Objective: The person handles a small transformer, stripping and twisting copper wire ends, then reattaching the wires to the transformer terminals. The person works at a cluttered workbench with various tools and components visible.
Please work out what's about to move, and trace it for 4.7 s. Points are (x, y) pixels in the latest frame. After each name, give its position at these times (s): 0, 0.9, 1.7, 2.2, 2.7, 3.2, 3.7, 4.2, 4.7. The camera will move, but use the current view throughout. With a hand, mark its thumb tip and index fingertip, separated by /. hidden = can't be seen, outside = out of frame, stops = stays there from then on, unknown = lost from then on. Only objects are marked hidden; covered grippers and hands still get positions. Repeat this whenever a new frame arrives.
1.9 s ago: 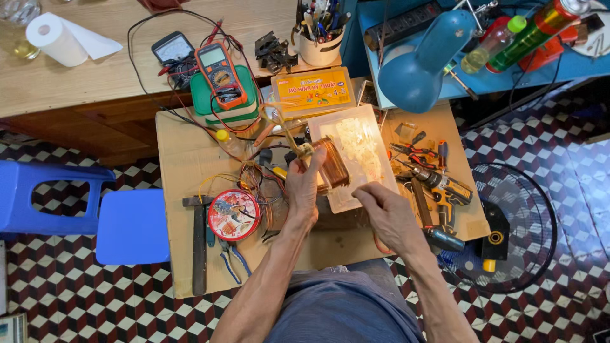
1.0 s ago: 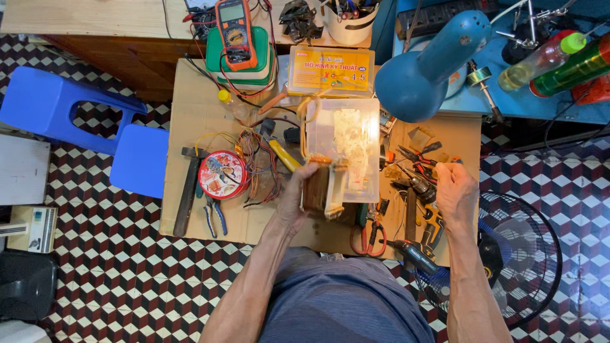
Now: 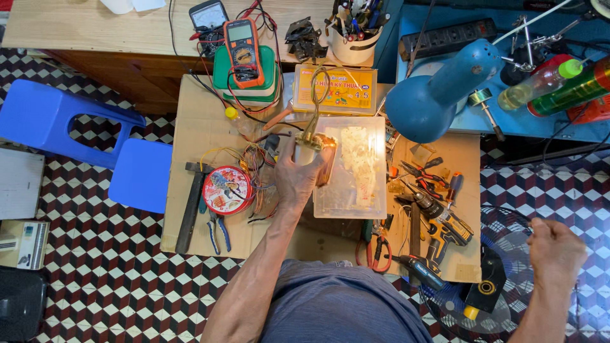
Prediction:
small transformer bobbin with leads: (315, 159) (337, 203) (314, 158) (306, 168) (320, 193) (324, 198) (321, 199) (325, 180) (322, 161)
thin copper wire: (486, 210) hidden (429, 190) (445, 186) (421, 178) (362, 185) (354, 197) (357, 216) (360, 213)
left hand: (327, 151)/(309, 142) (343, 182)/(346, 179) (316, 145)/(306, 141) (322, 160)/(294, 155) (325, 168)/(329, 177) (330, 175)/(334, 181) (325, 176)/(332, 182) (318, 163)/(325, 156) (304, 146)/(310, 149)
right hand: (535, 221)/(534, 226) (373, 174)/(369, 183) (473, 194)/(463, 198) (498, 183)/(488, 188) (469, 178)/(482, 168) (376, 186)/(372, 190) (362, 192)/(359, 200) (368, 217)/(371, 228) (374, 220)/(376, 232)

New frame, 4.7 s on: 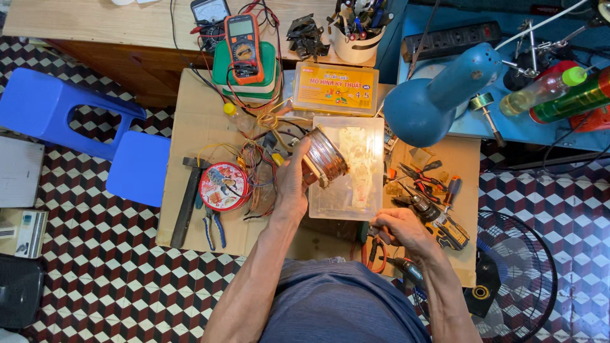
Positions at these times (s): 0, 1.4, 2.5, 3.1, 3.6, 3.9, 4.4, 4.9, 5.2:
small transformer bobbin with leads: (322, 159) (312, 205) (287, 145) (331, 163) (340, 188) (347, 210) (343, 220) (331, 234) (319, 196)
thin copper wire: (360, 212) (449, 178) (440, 215) hidden hidden hidden hidden (403, 186) (419, 197)
left hand: (305, 144)/(311, 147) (320, 193)/(321, 179) (261, 144)/(278, 142) (312, 152)/(315, 150) (344, 181)/(334, 163) (350, 194)/(347, 192) (347, 199)/(340, 208) (326, 219)/(344, 207) (308, 178)/(320, 173)
right hand: (374, 219)/(376, 231) (497, 168)/(491, 174) (472, 230)/(467, 234) (350, 187)/(345, 183) (383, 158)/(380, 168) (384, 148)/(378, 159) (402, 143)/(399, 147) (429, 175)/(425, 180) (448, 198)/(443, 199)

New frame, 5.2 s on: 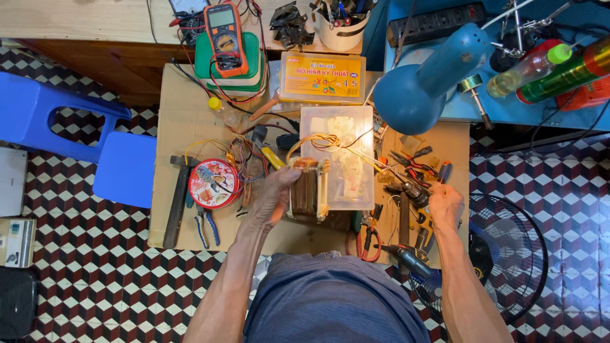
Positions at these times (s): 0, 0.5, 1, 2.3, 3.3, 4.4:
small transformer bobbin with leads: (308, 190) (306, 187) (255, 170) (270, 185) stops
thin copper wire: (410, 187) (431, 192) (490, 214) (352, 156) (352, 153) (355, 162)
left hand: (297, 171)/(309, 166) (312, 188)/(303, 157) (236, 157)/(243, 153) (343, 166)/(342, 155) (341, 117)/(344, 123) (350, 145)/(356, 144)
right hand: (438, 187)/(433, 188) (468, 189)/(460, 191) (539, 217)/(532, 219) (360, 154)/(354, 163) (364, 183)/(358, 196) (363, 178)/(359, 182)

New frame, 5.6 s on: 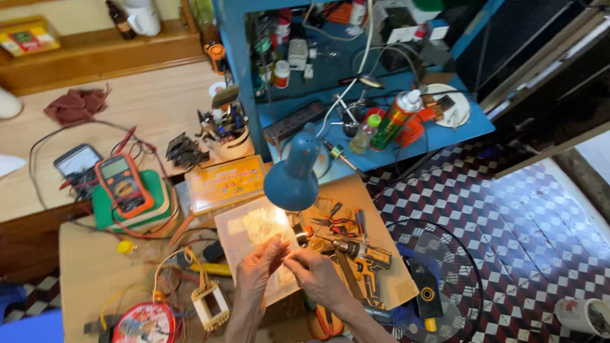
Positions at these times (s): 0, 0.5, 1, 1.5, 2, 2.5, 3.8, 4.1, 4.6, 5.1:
thin copper wire: (285, 253) (261, 235) (226, 235) (250, 255) (241, 245) (248, 254) (175, 312) outside outside outside
left hand: (273, 241)/(283, 241) (185, 209)/(197, 202) (115, 231)/(118, 230) (234, 237)/(245, 229) (231, 225)/(242, 222) (156, 207)/(165, 203) (55, 319)/(67, 310) outside outside outside
right hand: (288, 263)/(288, 265) (316, 260)/(317, 260) (304, 246)/(306, 250) (258, 259)/(259, 264) (251, 264)/(251, 269) (295, 274)/(292, 280) (253, 301)/(253, 306) (254, 317)/(256, 315) outside outside

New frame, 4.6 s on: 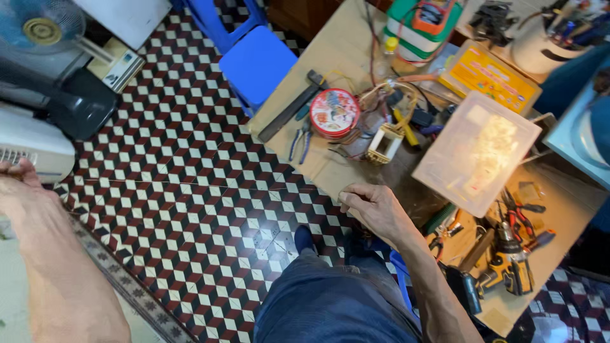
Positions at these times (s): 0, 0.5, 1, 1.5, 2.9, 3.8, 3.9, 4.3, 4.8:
thin copper wire: (191, 185) (295, 192) (274, 191) (238, 181) (274, 162) (326, 200) (323, 198) (355, 207) (434, 192)
left hand: outside/(13, 168) (282, 193)/(296, 193) (212, 151)/(218, 148) (109, 141)/(119, 143) (203, 105)/(210, 104) (230, 168)/(235, 175) (279, 190)/(283, 173) (347, 210)/(356, 202) (405, 176)/(406, 174)
right hand: (344, 195)/(343, 204) (299, 195)/(297, 196) (310, 212)/(310, 214) (347, 216)/(346, 220) (337, 205)/(335, 213) (348, 208)/(343, 215) (345, 207)/(341, 214) (362, 208)/(356, 215) (470, 220)/(464, 224)

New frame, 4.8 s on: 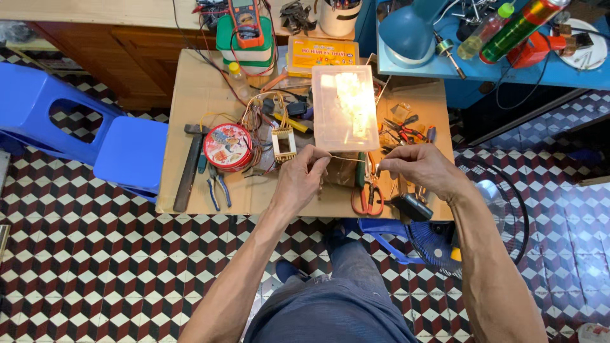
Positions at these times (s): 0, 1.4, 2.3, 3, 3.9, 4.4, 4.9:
thin copper wire: (351, 160) (371, 104) (383, 113) (375, 131) (374, 127) (370, 129) (359, 124)
left hand: (325, 161)/(326, 160) (369, 102)/(366, 106) (371, 115)/(370, 124) (373, 125)/(376, 129) (367, 99)/(369, 103) (361, 104)/(364, 107) (342, 93)/(345, 102)
right hand: (384, 164)/(383, 169) (375, 102)/(369, 105) (409, 97)/(398, 103) (376, 128)/(369, 138) (380, 141)/(376, 148) (380, 143)/(375, 150) (380, 140)/(372, 145)

